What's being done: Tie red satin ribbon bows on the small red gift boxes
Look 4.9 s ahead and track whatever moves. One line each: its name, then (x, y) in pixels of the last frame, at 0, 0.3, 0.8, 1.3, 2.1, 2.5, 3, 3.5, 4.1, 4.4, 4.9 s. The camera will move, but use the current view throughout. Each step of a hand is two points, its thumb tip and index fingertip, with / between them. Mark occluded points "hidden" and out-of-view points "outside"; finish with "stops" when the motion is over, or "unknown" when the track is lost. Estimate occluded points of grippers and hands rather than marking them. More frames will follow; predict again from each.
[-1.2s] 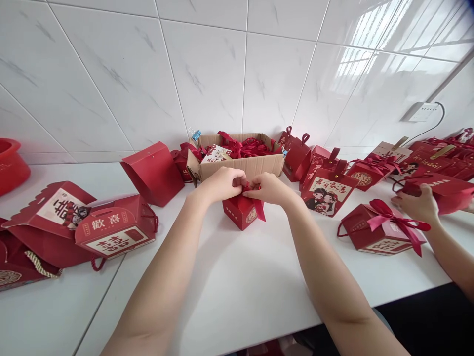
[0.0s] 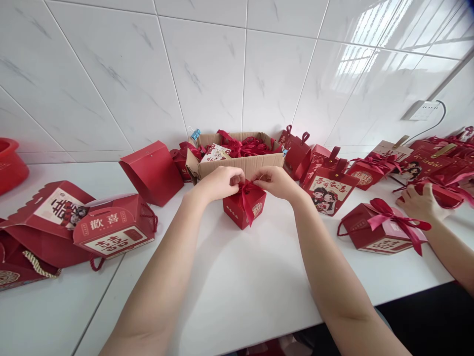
right hand: (257, 183)/(252, 184) (256, 183)/(254, 183) (257, 192)/(251, 185) (252, 186)/(248, 187) (259, 185)/(246, 186) (261, 185)/(245, 190) (264, 189)/(242, 191) (264, 187)/(243, 183) (261, 190)/(242, 190) (263, 188)/(244, 183) (262, 188)/(245, 189)

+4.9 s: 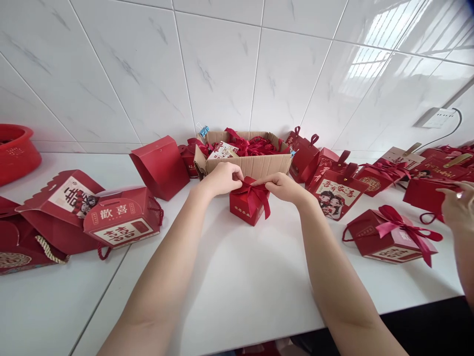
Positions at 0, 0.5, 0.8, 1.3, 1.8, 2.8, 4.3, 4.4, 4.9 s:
left hand: (238, 185)/(241, 184) (237, 184)/(241, 183) (237, 184)/(242, 184) (259, 198)/(240, 199) (239, 206)/(238, 202) (248, 181)/(245, 187) (243, 178)/(240, 181) (244, 177)/(240, 181) (240, 165)/(238, 177)
right hand: (268, 187)/(251, 187) (269, 188)/(253, 186) (269, 185)/(259, 182) (263, 185)/(256, 181) (269, 187)/(250, 190) (267, 188)/(252, 185) (264, 191)/(254, 185) (265, 183)/(258, 178) (276, 164)/(270, 166)

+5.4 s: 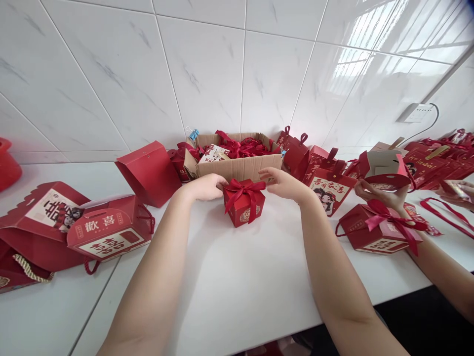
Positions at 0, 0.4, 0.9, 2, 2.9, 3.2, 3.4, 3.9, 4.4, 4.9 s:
small red gift box with satin ribbon bow: (244, 204) (245, 194) (250, 195) (251, 199) (251, 210) stops
left hand: (223, 197)/(230, 192) (232, 205)/(227, 193) (238, 208)/(232, 195) (241, 212)/(233, 198) (249, 211)/(237, 220) (247, 213)/(235, 217) (246, 212)/(234, 217) (241, 214)/(233, 220) (239, 215)/(235, 221) (237, 192)/(229, 197)
right hand: (267, 192)/(255, 178) (264, 198)/(256, 191) (270, 199)/(262, 188) (272, 202)/(270, 191) (255, 194)/(253, 195) (254, 194)/(252, 196) (254, 195)/(252, 198) (254, 195)/(252, 199) (255, 195)/(252, 198) (263, 175)/(262, 183)

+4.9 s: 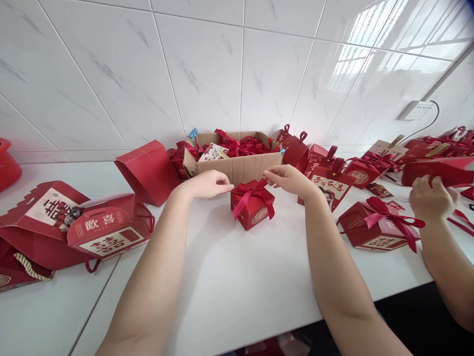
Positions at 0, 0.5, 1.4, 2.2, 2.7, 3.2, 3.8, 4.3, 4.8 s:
left hand: (237, 190)/(229, 195) (245, 187)/(239, 188) (245, 183)/(239, 186) (248, 183)/(241, 186) (252, 190)/(242, 189) (251, 191)/(239, 189) (247, 192)/(229, 195) (243, 192)/(228, 192) (247, 194)/(231, 197)
right hand: (263, 174)/(261, 181) (262, 183)/(270, 188) (254, 200)/(249, 204) (261, 193)/(256, 190) (258, 189)/(261, 189) (257, 190)/(260, 185) (256, 187)/(273, 198) (258, 187)/(272, 198) (248, 184)/(254, 190)

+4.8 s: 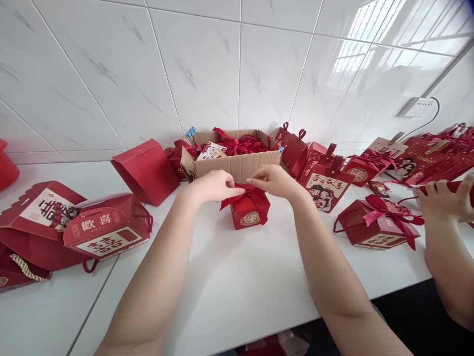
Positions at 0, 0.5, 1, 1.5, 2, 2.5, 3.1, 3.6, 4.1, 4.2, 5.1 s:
left hand: (245, 193)/(229, 196) (242, 203)/(234, 205) (238, 213)/(234, 213) (245, 196)/(240, 196) (244, 202)/(242, 200) (239, 201)/(242, 202) (239, 200)/(240, 202) (237, 202)/(241, 205) (239, 185)/(232, 190) (240, 183)/(231, 186) (241, 186)/(237, 187)
right hand: (247, 182)/(253, 189) (243, 187)/(244, 191) (243, 187)/(245, 191) (246, 183)/(248, 186) (257, 196)/(255, 200) (256, 199)/(251, 200) (253, 198)/(256, 199) (249, 194)/(252, 199) (250, 196)/(259, 194) (255, 202)/(259, 192) (263, 204)/(243, 202)

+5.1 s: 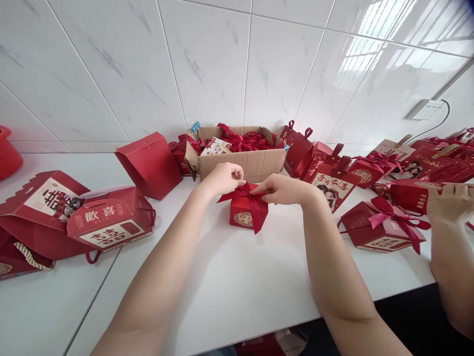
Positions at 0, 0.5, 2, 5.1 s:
small red gift box with satin ribbon bow: (247, 208) (247, 207) (316, 186) (319, 184)
red 歡喜 gift box with cord handle: (110, 220) (110, 220) (110, 220) (279, 211)
left hand: (246, 182)/(241, 184) (242, 175)/(235, 172) (216, 225)/(222, 219) (6, 244)/(2, 270)
right hand: (268, 202)/(246, 199) (267, 200)/(256, 182) (310, 197)/(331, 183) (277, 213)/(284, 184)

